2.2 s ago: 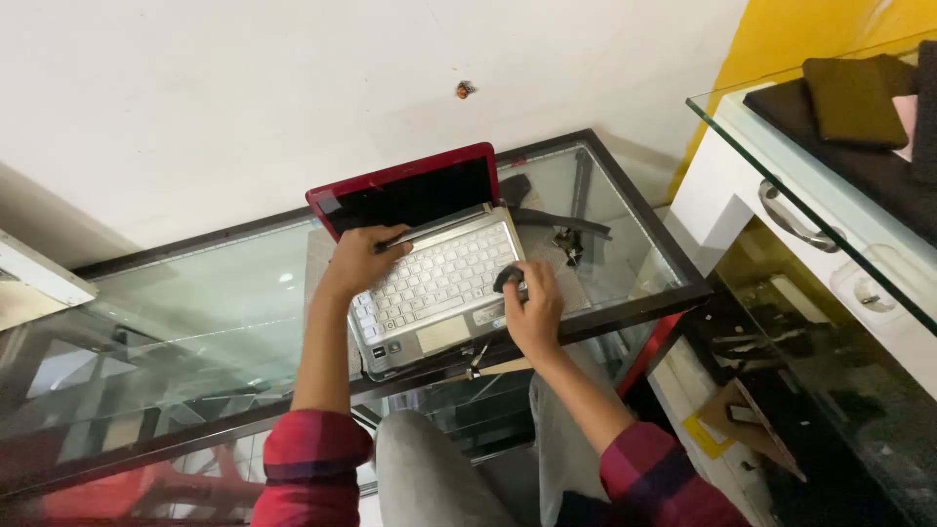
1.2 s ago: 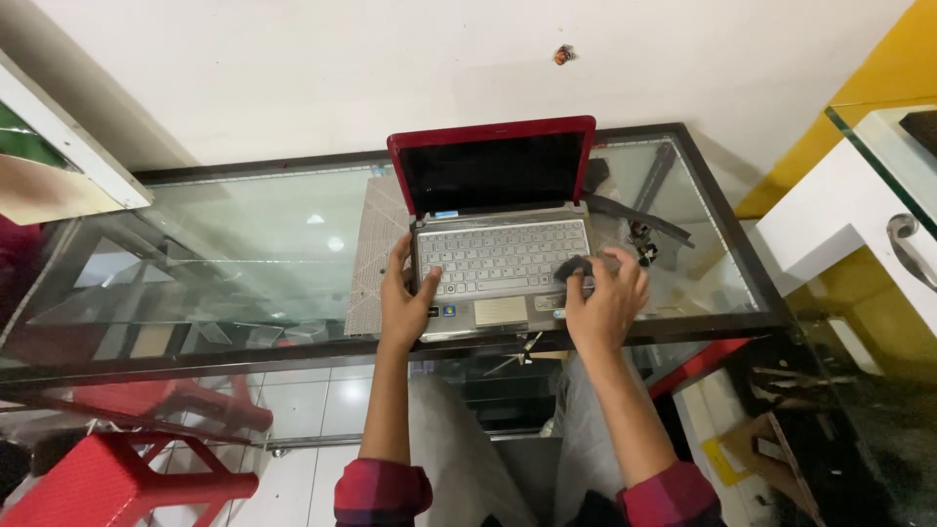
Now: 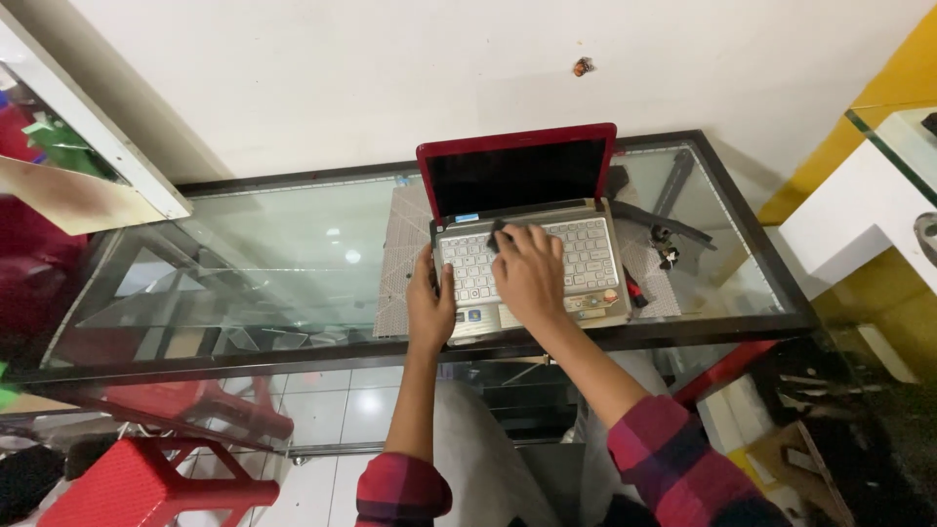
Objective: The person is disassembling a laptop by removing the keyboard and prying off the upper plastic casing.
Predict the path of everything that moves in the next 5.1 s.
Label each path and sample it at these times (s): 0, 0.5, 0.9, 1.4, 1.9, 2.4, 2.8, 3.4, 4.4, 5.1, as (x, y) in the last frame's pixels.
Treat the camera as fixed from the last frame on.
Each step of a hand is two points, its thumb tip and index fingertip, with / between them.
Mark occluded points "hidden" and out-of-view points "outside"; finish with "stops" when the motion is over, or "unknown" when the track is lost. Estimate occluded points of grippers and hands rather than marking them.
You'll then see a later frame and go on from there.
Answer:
small black brush: (498, 236) (477, 270) (547, 293) (503, 249) (439, 231) (493, 216) (494, 225) (590, 213) (568, 206) (477, 241)
right hand: (502, 253)/(496, 239) (479, 292)/(469, 274) (545, 297)/(545, 288) (499, 251)/(492, 239) (454, 232)/(437, 229) (498, 216)/(492, 205) (494, 233)/(489, 218) (587, 218)/(589, 205) (572, 218)/(562, 205) (483, 250)/(469, 237)

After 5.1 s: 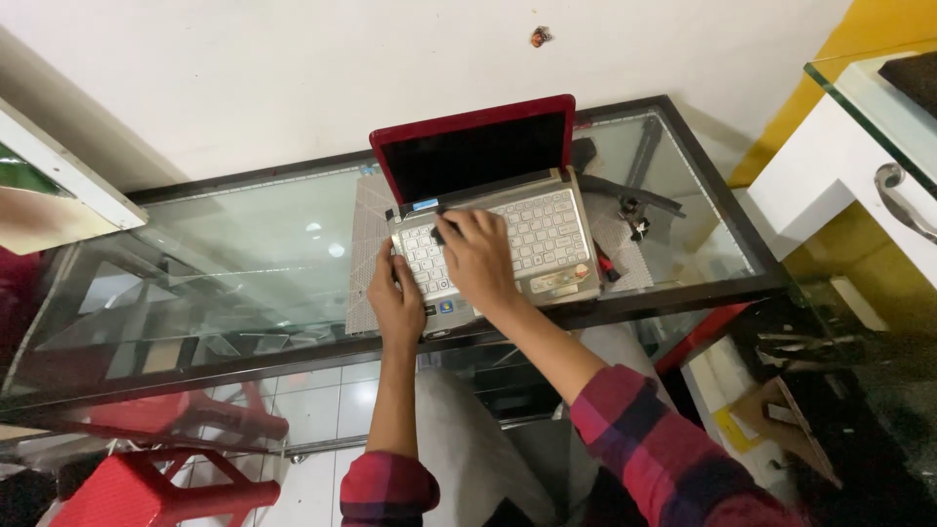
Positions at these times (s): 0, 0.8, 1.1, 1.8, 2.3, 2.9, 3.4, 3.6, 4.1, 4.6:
small black brush: (442, 228) (466, 220) (423, 229) (430, 228) (431, 232) (445, 227) (440, 226) (451, 233) stops
left hand: (398, 262)/(395, 241) (397, 260)/(392, 239) (399, 260)/(391, 241) (400, 258)/(394, 239) (401, 256)/(396, 241) (412, 256)/(405, 232) (413, 257)/(409, 234) (414, 257)/(400, 232) (434, 253)/(406, 245) (420, 253)/(404, 258)
right hand: (449, 237)/(434, 225) (471, 228)/(461, 219) (432, 239)/(412, 231) (436, 237)/(418, 229) (437, 241)/(419, 234) (451, 237)/(433, 231) (450, 230)/(435, 226) (462, 239)/(448, 236) (469, 239)/(449, 228) (459, 242)/(448, 234)

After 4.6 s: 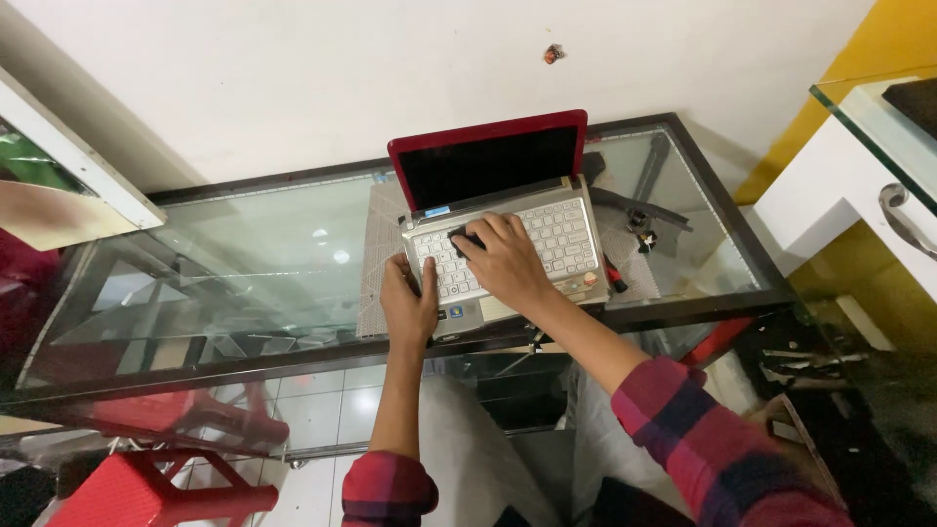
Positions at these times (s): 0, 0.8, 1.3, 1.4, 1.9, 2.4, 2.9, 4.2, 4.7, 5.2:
small black brush: (463, 239) (469, 230) (474, 231) (478, 235) (481, 226) (484, 229) (495, 231) (516, 228) (520, 221) (523, 221)
right hand: (470, 250)/(459, 242) (475, 239)/(462, 236) (484, 242)/(468, 233) (485, 247)/(471, 238) (487, 239)/(473, 230) (492, 240)/(477, 230) (501, 244)/(488, 234) (526, 239)/(510, 230) (529, 232)/(514, 222) (533, 234)/(516, 220)

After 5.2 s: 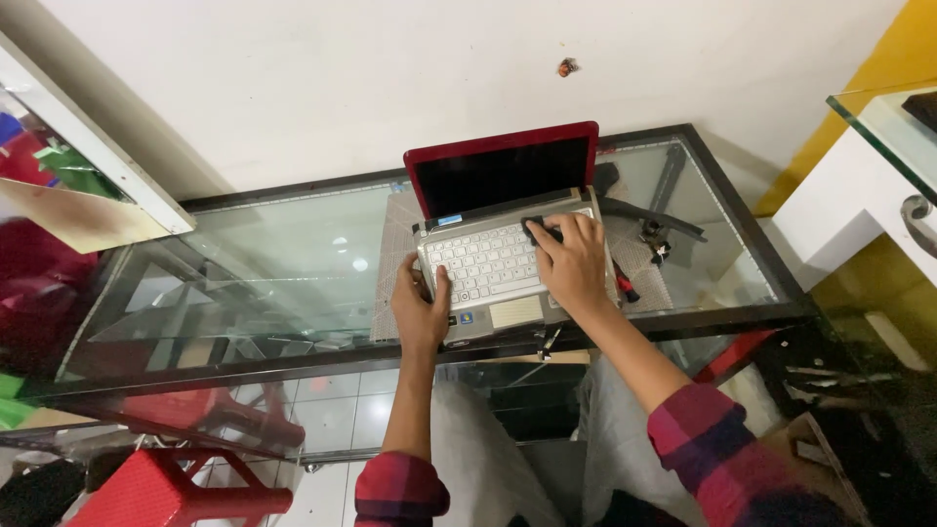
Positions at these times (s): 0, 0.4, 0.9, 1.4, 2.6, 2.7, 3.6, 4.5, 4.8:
small black brush: (536, 228) (545, 231) (552, 229) (563, 228) (599, 260) (600, 259) (595, 240) (567, 220) (556, 222)
right hand: (545, 241)/(528, 227) (553, 244)/(538, 234) (558, 244)/(544, 229) (572, 242)/(556, 227) (608, 277)/(593, 258) (609, 275)/(594, 256) (606, 254)/(592, 236) (571, 231)/(558, 225) (560, 234)/(546, 228)

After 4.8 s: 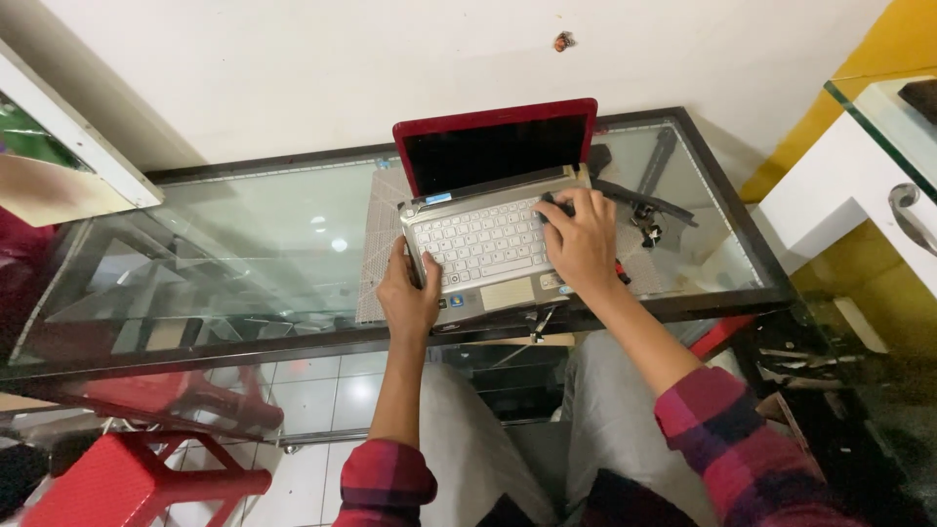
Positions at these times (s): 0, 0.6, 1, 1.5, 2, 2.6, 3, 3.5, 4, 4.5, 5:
small black brush: (549, 205) (580, 203) (578, 202) (499, 214) (445, 229) (446, 227) (567, 209) (471, 232) (464, 256) (468, 235) (455, 241)
left hand: (428, 256)/(404, 240) (428, 256)/(406, 238) (426, 256)/(405, 241) (429, 256)/(406, 240) (427, 256)/(418, 235) (429, 257)/(416, 236) (431, 257)/(418, 236) (429, 258)/(409, 234) (454, 262)/(423, 239) (459, 277)/(450, 251) (444, 279)/(442, 261)
right hand: (553, 218)/(539, 211) (594, 210)/(586, 202) (584, 216)/(579, 206) (504, 229)/(499, 218) (459, 243)/(447, 233) (462, 240)/(439, 236) (579, 225)/(561, 214) (478, 244)/(464, 236) (481, 262)/(471, 253) (475, 244)/(466, 236) (465, 249)/(455, 244)

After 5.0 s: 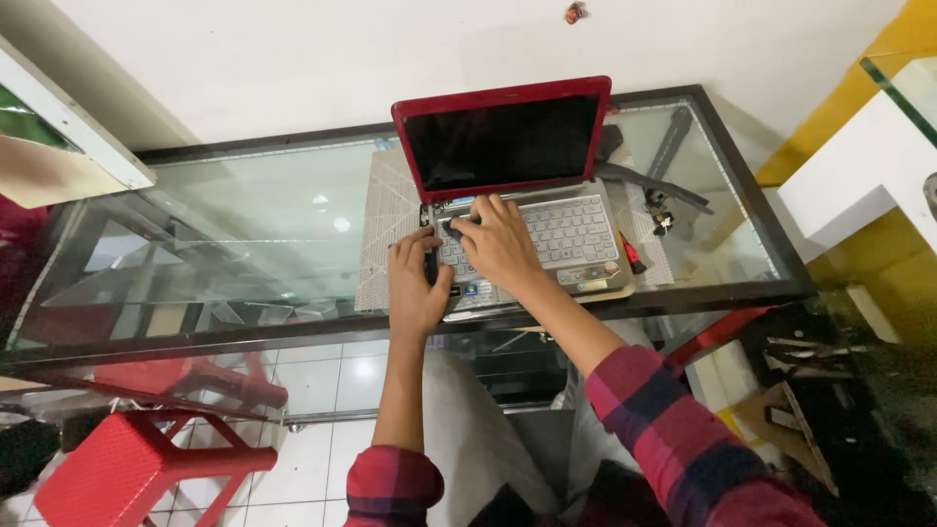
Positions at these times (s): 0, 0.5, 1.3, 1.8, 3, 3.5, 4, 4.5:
small black brush: (457, 227) (450, 228) (458, 223) (455, 229) (485, 233) (485, 226) (491, 232) (492, 228)
left hand: (444, 267)/(443, 248) (437, 266)/(438, 245) (437, 266)/(441, 249) (439, 266)/(442, 251) (447, 267)/(463, 252) (455, 273)/(475, 261) (458, 285)/(463, 270) (492, 273)/(484, 250)
right hand: (466, 236)/(456, 230) (461, 238)/(445, 238) (471, 230)/(455, 229) (465, 237)/(453, 241) (499, 234)/(484, 236) (495, 235)/(483, 229) (504, 241)/(490, 235) (507, 242)/(487, 229)

